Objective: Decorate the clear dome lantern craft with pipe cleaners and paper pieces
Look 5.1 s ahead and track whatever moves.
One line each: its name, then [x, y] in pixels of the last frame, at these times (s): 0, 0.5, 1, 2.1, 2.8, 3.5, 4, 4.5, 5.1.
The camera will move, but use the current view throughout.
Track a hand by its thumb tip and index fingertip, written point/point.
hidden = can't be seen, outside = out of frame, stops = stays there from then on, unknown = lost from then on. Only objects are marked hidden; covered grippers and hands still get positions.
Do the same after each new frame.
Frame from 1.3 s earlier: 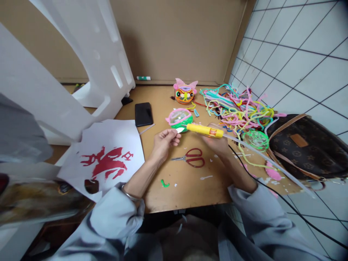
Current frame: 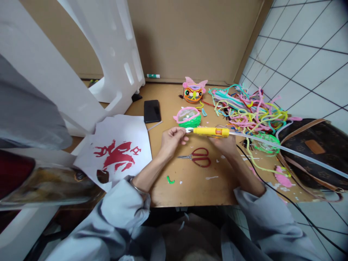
yellow hot glue gun: [212, 131] [211, 132] [212, 132] [212, 131] [215, 129] [220, 134] [223, 140] stops
clear dome lantern with pink ears: [189, 117] [189, 117] [189, 117] [189, 117] [189, 117] [189, 117] [189, 117] [194, 118] [198, 125]
small white paper piece: [189, 130] [189, 130] [189, 130] [189, 130] [184, 127] [183, 126] [189, 118] [191, 126] [196, 143]
bundle of straight pastel pipe cleaners: [228, 99] [228, 99] [228, 99] [228, 99] [228, 99] [228, 99] [228, 99] [231, 97] [220, 84]
left hand: [187, 130]/[186, 133] [187, 131]/[186, 133] [187, 131]/[186, 133] [187, 131]/[187, 134] [183, 126]/[181, 129] [180, 126]/[179, 130] [186, 116]/[184, 120] [189, 122]/[188, 127] [192, 142]/[196, 142]
right hand: [208, 135]/[215, 137] [210, 135]/[216, 137] [210, 135]/[216, 137] [211, 136]/[216, 137] [206, 135]/[210, 131] [217, 139]/[230, 145] [224, 93]/[222, 96] [235, 103]/[240, 99] [227, 90]/[224, 86]

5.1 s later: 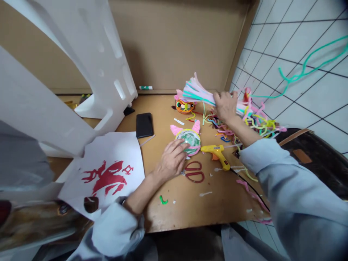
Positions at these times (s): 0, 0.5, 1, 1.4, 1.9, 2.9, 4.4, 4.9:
clear dome lantern with pink ears: [188, 141] [188, 143] [184, 139] [183, 132] stops
small white paper piece: [188, 158] [187, 157] [186, 155] [186, 151] [183, 149] [182, 148] [181, 145] [169, 134]
bundle of straight pastel pipe cleaners: [209, 96] [188, 125] [200, 125] stops
left hand: [184, 157]/[188, 157] [186, 160]/[190, 159] [182, 156]/[187, 155] [182, 150]/[185, 151] [178, 150]/[181, 148] [177, 147]/[179, 147] [180, 146]/[179, 146] [167, 136]/[167, 138]
right hand: [216, 102]/[213, 97] [202, 127]/[198, 123] [189, 131]/[193, 128] [195, 126]/[194, 123] [215, 155]/[219, 148] [219, 151]/[218, 146] [188, 144]/[186, 147] [196, 137]/[189, 131]

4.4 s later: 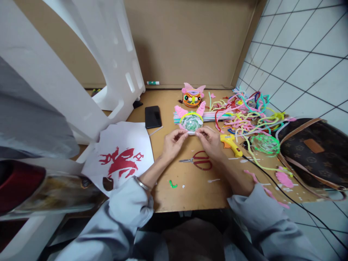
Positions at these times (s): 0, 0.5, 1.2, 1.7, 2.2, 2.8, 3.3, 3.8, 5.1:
small white paper piece: [190, 133] [178, 123] [183, 122] stops
left hand: [189, 134]/[188, 135] [177, 125]/[176, 127] [181, 124]/[179, 127] [180, 123]/[179, 127] [181, 124]/[179, 127] [181, 123]/[180, 127] [182, 123]/[180, 127] [182, 123]/[181, 127] [180, 125]/[182, 122]
right hand: [196, 133]/[195, 136] [204, 127]/[198, 121] [200, 129]/[195, 122] [198, 130]/[195, 123] [206, 126]/[204, 117] [196, 130]/[190, 120] [194, 131]/[187, 123] stops

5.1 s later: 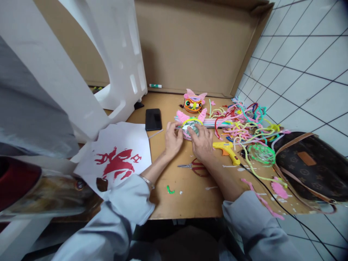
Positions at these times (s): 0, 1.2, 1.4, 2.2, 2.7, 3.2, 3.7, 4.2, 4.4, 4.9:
left hand: [181, 130]/[183, 127] [184, 133]/[190, 128] [183, 133]/[190, 129] [183, 132]/[186, 128] [181, 126]/[175, 121] [188, 129]/[179, 123] [188, 131]/[178, 124] [185, 130]/[178, 125] stops
right hand: [193, 136]/[187, 128] [202, 134]/[195, 126] [202, 134]/[195, 127] [201, 134]/[196, 126] [202, 130]/[201, 124] [197, 129]/[200, 126] stops

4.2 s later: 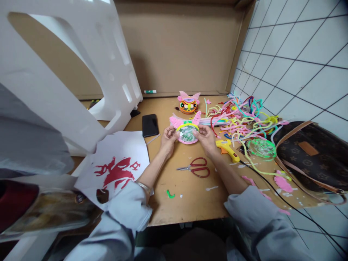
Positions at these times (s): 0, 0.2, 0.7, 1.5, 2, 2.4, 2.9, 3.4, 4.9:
left hand: [180, 132]/[173, 128] [180, 132]/[174, 128] [181, 132]/[175, 128] [180, 132]/[174, 127] [178, 131]/[173, 128] [178, 131]/[173, 128] [177, 131]/[172, 128] [174, 129]/[170, 129] [171, 132]/[171, 133]
right hand: [192, 131]/[198, 127] [191, 131]/[197, 127] [192, 131]/[198, 127] [194, 130]/[198, 126] [195, 129]/[198, 126] [195, 129]/[199, 126] [195, 130]/[198, 127] [199, 128]/[199, 125] [195, 133]/[200, 143]

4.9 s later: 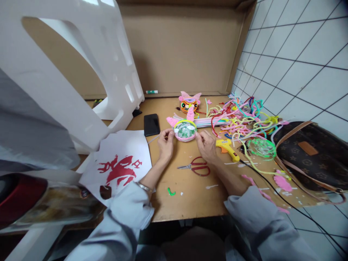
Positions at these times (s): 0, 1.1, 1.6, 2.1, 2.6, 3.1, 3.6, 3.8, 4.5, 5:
left hand: [172, 131]/[172, 132] [174, 134]/[176, 135] [174, 134]/[177, 132] [176, 133]/[178, 131] [176, 133]/[179, 130] [175, 133]/[177, 130] [176, 133]/[174, 134] [182, 135]/[179, 139] [184, 142]/[181, 144] [185, 144]/[180, 150]
right hand: [196, 132]/[200, 142] [194, 139]/[193, 143] [195, 139]/[190, 134] [193, 137]/[188, 133] [192, 137]/[187, 134] [194, 137]/[189, 133] [193, 136]/[195, 140] [192, 137]/[194, 142] [191, 144]/[189, 146] [188, 143]/[189, 145]

